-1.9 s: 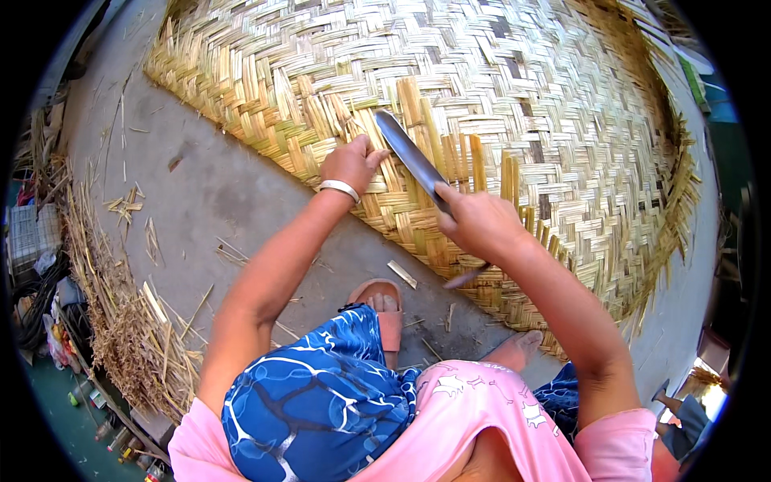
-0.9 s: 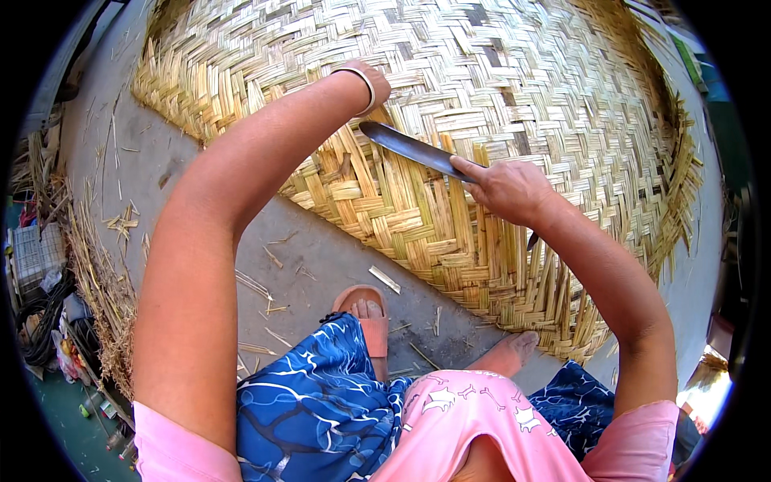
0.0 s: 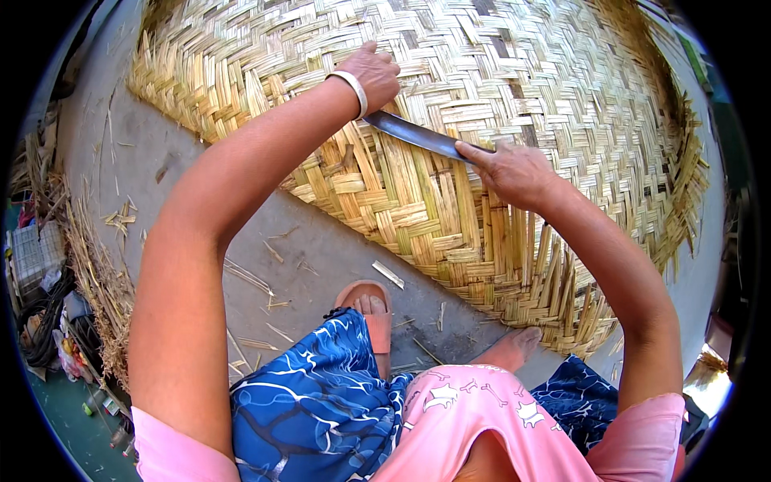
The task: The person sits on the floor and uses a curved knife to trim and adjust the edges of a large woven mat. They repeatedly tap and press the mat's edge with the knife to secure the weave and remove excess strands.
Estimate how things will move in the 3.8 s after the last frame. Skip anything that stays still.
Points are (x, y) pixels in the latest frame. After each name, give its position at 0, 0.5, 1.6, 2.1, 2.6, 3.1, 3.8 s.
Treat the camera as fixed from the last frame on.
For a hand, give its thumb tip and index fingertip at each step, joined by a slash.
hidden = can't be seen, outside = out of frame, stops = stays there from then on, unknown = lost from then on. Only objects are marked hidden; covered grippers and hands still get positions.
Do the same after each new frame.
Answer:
left hand: (379, 93)/(374, 94) (379, 108)/(374, 111) (363, 87)/(365, 90) (368, 106)/(362, 107) (398, 276)/(420, 264) (348, 91)/(357, 91) (440, 278)/(447, 271)

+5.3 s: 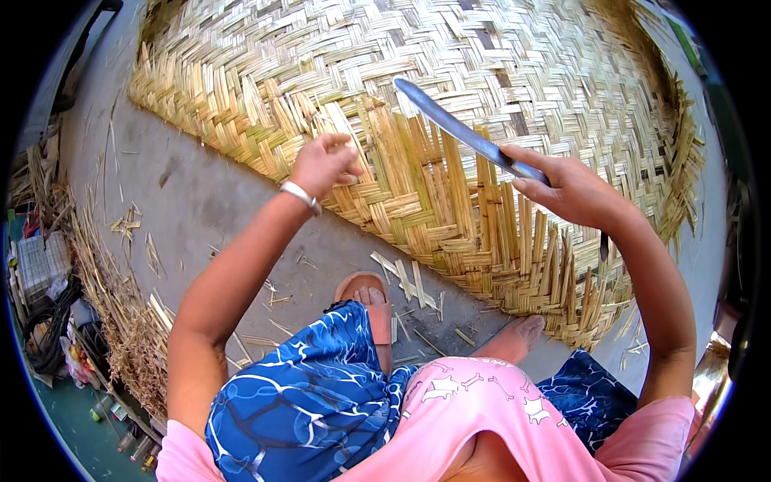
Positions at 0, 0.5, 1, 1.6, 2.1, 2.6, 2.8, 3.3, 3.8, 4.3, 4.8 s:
curved metal knife: (489, 151) (415, 218) (412, 197) (404, 186) (396, 174) (419, 188) (464, 216) (427, 214) (438, 196) (433, 190) (427, 191)
left hand: (364, 155)/(355, 141) (385, 144)/(373, 148) (370, 153)/(371, 157) (364, 141)/(360, 159) (368, 142)/(364, 156) (375, 155)/(349, 164) (371, 155)/(351, 156) (389, 134)/(375, 130) (392, 157)/(380, 168) (379, 160)/(368, 166) (370, 149)/(367, 162)
right hand: (521, 184)/(503, 148) (451, 267)/(428, 225) (429, 229)/(424, 204) (420, 214)/(419, 194) (408, 206)/(405, 180) (445, 223)/(438, 199) (496, 261)/(486, 226) (465, 266)/(443, 226) (464, 230)/(452, 206) (452, 221)/(449, 200) (439, 220)/(437, 198)

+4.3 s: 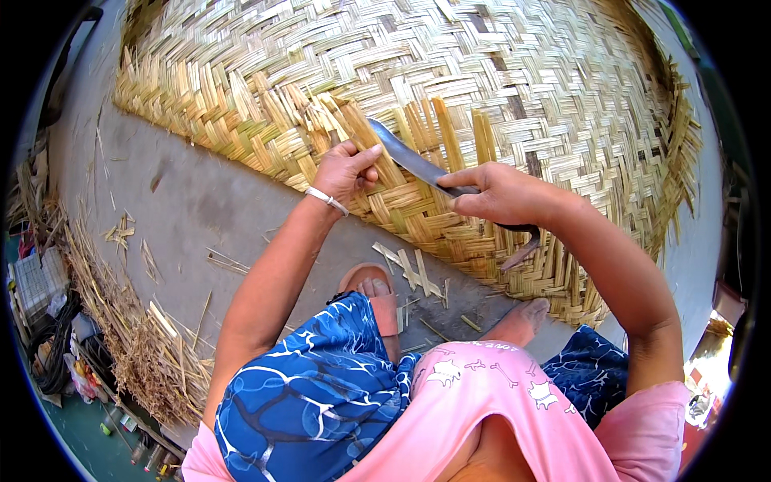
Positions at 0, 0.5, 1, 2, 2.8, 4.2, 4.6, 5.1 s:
curved metal knife: (436, 176) (430, 178) (415, 167) (416, 165) (487, 215) (462, 197) (448, 188) (435, 183)
left hand: (378, 147)/(367, 154) (368, 136)/(366, 150) (381, 140)/(374, 152) (393, 159)/(359, 163) (293, 81)/(321, 103) (403, 150)/(397, 158) (399, 136)/(393, 154) (404, 141)/(397, 158)
right hand: (457, 208)/(452, 186) (443, 207)/(439, 185) (425, 192)/(419, 165) (428, 196)/(418, 164) (519, 271)/(507, 227) (489, 231)/(478, 208) (464, 221)/(458, 192) (450, 222)/(444, 190)

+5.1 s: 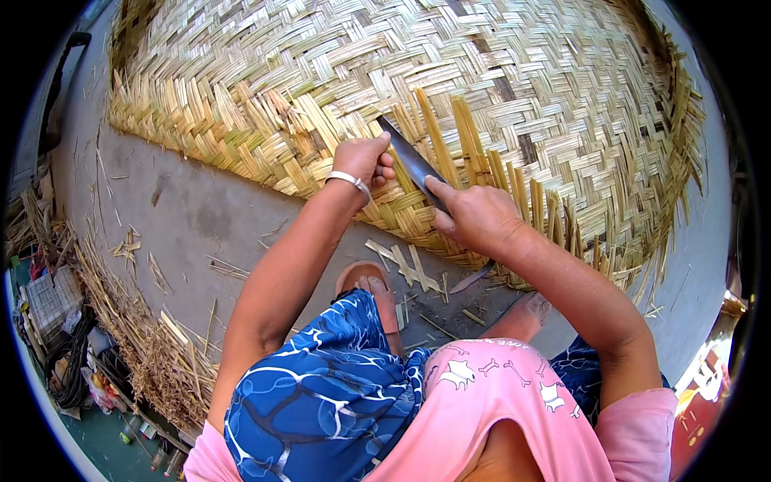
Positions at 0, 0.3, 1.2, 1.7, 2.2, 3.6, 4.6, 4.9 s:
curved metal knife: (424, 176) (444, 188) (472, 207) (450, 190) (444, 180) (496, 212) (476, 200) (466, 189)
left hand: (389, 135)/(384, 153) (400, 149)/(372, 159) (410, 164)/(400, 173) (405, 152)/(404, 164) (417, 152)/(415, 166) (438, 165)/(430, 170) (435, 153)/(434, 162) (428, 151)/(422, 165)
right hand: (441, 215)/(434, 182) (469, 236)/(461, 201) (501, 248)/(489, 218) (467, 229)/(462, 200) (458, 218)/(450, 183) (527, 258)/(513, 223) (496, 242)/(488, 210) (482, 229)/(476, 194)

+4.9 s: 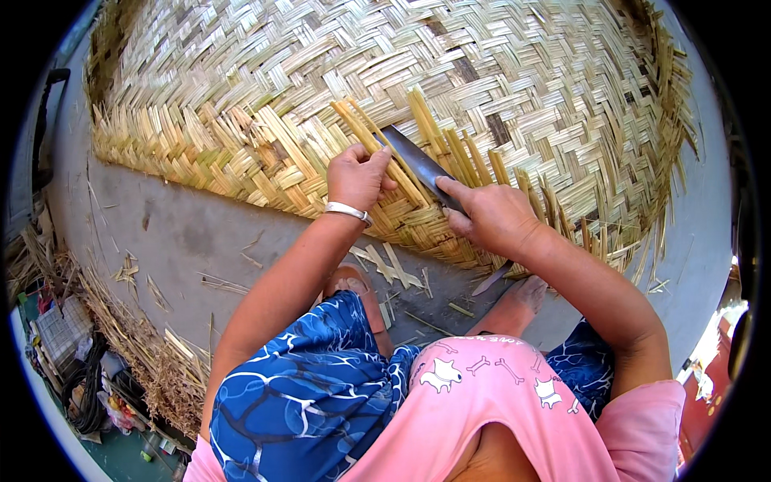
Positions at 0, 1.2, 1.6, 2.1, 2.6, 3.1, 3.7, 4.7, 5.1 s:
curved metal knife: (434, 178) (430, 176) (429, 175) (520, 228) (428, 204) (335, 160) (293, 128) (285, 119) (248, 90)
left hand: (390, 145)/(386, 160) (400, 159)/(401, 168) (407, 171)/(374, 180) (396, 159)/(375, 173) (371, 254)/(354, 257) (290, 218)/(275, 225) (239, 173)/(224, 182) (229, 151)/(215, 159) (200, 100)/(186, 107)
right hand: (454, 217)/(445, 182) (456, 218)/(442, 180) (454, 220)/(440, 179) (561, 272)/(537, 236) (481, 184)/(444, 194) (377, 133)/(348, 151) (336, 103)/(300, 119) (324, 100)/(298, 110) (282, 83)/(258, 86)

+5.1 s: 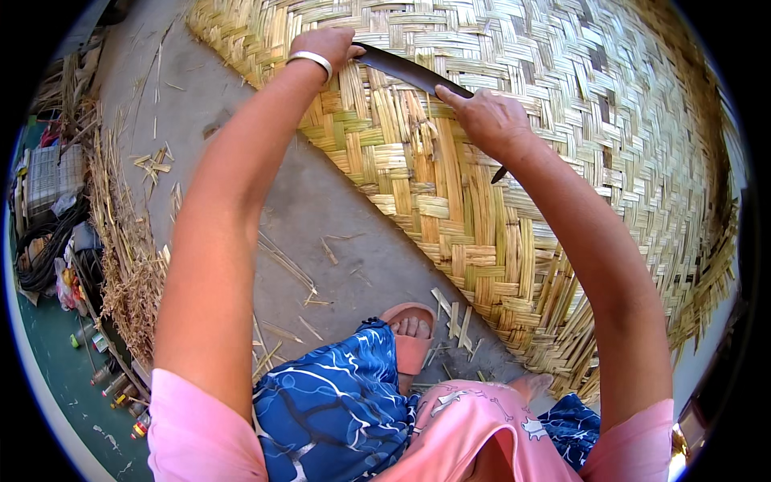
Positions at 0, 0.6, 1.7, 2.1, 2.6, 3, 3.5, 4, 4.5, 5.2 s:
curved metal knife: (424, 80) (470, 103) (496, 196) (498, 198) (486, 206) (491, 211) stops
short flat reed strip: hidden hidden (176, 266) (185, 269) (241, 220) (434, 264) (473, 272) (487, 306) (477, 274) (352, 109)
left hand: (365, 48)/(342, 42) (314, 165)/(314, 176) (190, 282)/(176, 285) (200, 279)/(197, 284) (251, 238)/(255, 226) (418, 266)/(422, 249) (441, 281)/(443, 276) (367, 257)/(364, 254) (430, 297)/(435, 283) (384, 154)/(385, 146)
right hand: (471, 106)/(442, 87) (481, 156)/(490, 118) (508, 238)/(516, 200) (510, 241)/(518, 203) (490, 247)/(503, 211) (424, 259)/(420, 245) (451, 272)/(448, 262) (455, 295)/(450, 278) (448, 273)/(440, 251) (447, 229)/(447, 220)

